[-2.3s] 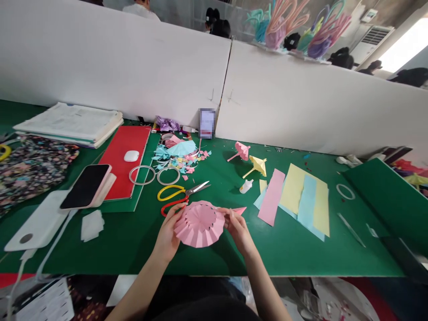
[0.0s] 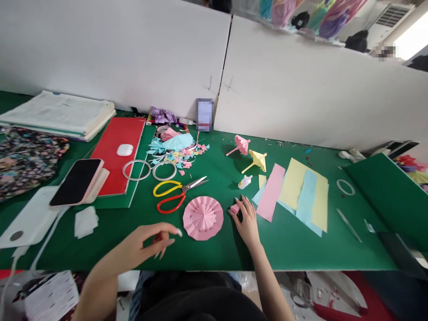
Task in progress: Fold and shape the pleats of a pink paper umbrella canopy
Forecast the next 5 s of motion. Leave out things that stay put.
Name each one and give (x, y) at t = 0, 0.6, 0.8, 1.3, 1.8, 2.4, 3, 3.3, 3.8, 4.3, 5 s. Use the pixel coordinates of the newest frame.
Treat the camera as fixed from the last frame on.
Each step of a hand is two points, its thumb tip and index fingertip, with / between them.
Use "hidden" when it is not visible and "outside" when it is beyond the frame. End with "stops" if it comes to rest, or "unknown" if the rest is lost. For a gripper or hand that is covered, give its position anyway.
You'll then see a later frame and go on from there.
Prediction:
plain pink pleated paper canopy: (235, 209) (227, 201) (225, 198) (225, 188) (217, 177) (214, 181) (207, 176) (207, 181) (207, 182) (212, 184) (201, 189)
left hand: (175, 237)/(180, 232) (231, 204)/(230, 187) (227, 204)/(228, 187) (221, 186)/(227, 183) (209, 170)/(214, 171) (203, 181)/(214, 169) (199, 166)/(202, 158) (197, 165)/(199, 156) (196, 167)/(196, 161) (197, 189)/(208, 167) (186, 196)/(202, 172)
right hand: (231, 213)/(235, 200) (245, 195)/(236, 194) (237, 197)/(235, 193) (225, 191)/(225, 183) (221, 182)/(217, 171) (231, 180)/(226, 172) (223, 185)/(222, 174) (227, 192)/(233, 186) (227, 201)/(220, 188) (219, 196)/(218, 184) (230, 196)/(221, 179)

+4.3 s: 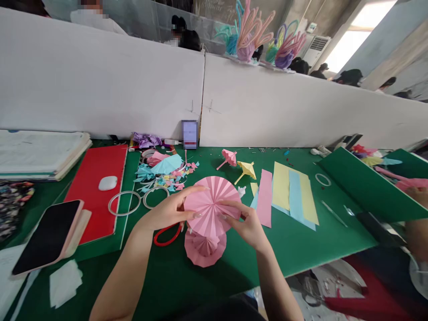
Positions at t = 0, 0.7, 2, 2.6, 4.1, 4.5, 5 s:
pink pleated paper canopy with cutouts: (206, 247) (206, 247) (206, 247) (206, 247) (206, 247) (206, 247) (206, 238)
plain pink pleated paper canopy: (213, 205) (204, 215) (218, 197) (210, 206) (206, 218) (198, 221) (163, 229)
left hand: (199, 214)/(204, 188) (189, 224)/(200, 194) (207, 198)/(194, 173) (194, 202)/(195, 192) (188, 216)/(190, 207) (186, 226)/(182, 212) (156, 237)/(147, 218)
right hand: (221, 216)/(217, 203) (234, 215)/(221, 199) (232, 189)/(241, 175) (220, 195)/(224, 184) (227, 205)/(227, 222) (223, 212)/(219, 209) (214, 231)/(215, 218)

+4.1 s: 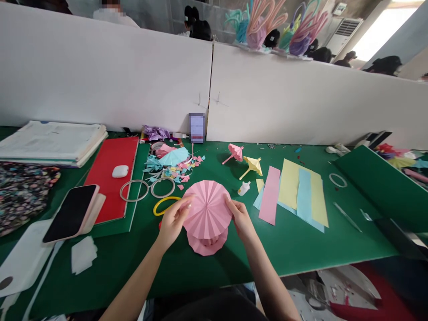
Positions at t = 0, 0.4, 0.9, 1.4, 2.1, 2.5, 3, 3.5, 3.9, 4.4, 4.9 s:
pink pleated paper canopy with cutouts: (207, 243) (207, 243) (208, 229) (278, 236) (245, 222) (260, 229) (239, 247) (231, 217) (230, 213) (227, 216) (225, 221)
plain pink pleated paper canopy: (207, 209) (199, 211) (166, 216) (214, 227) (211, 231) (215, 228) (224, 217) hidden hidden hidden hidden
left hand: (190, 205)/(192, 198) (187, 215)/(185, 202) (160, 222)/(152, 205) (205, 233)/(206, 222) (197, 252)/(204, 229) (213, 255)/(219, 229) (199, 199)/(204, 205) (209, 213)/(207, 202) (211, 213)/(213, 207) (209, 215)/(209, 212) (209, 218)/(209, 217)
right hand: (228, 198)/(228, 214) (224, 204)/(221, 202) (215, 223)/(218, 211) (257, 225)/(253, 226) (247, 223)/(243, 220) (258, 227)/(253, 220) (239, 240)/(238, 235) (236, 218)/(236, 219) (237, 220)/(241, 210) (235, 216)/(232, 221) (233, 222)/(233, 221)

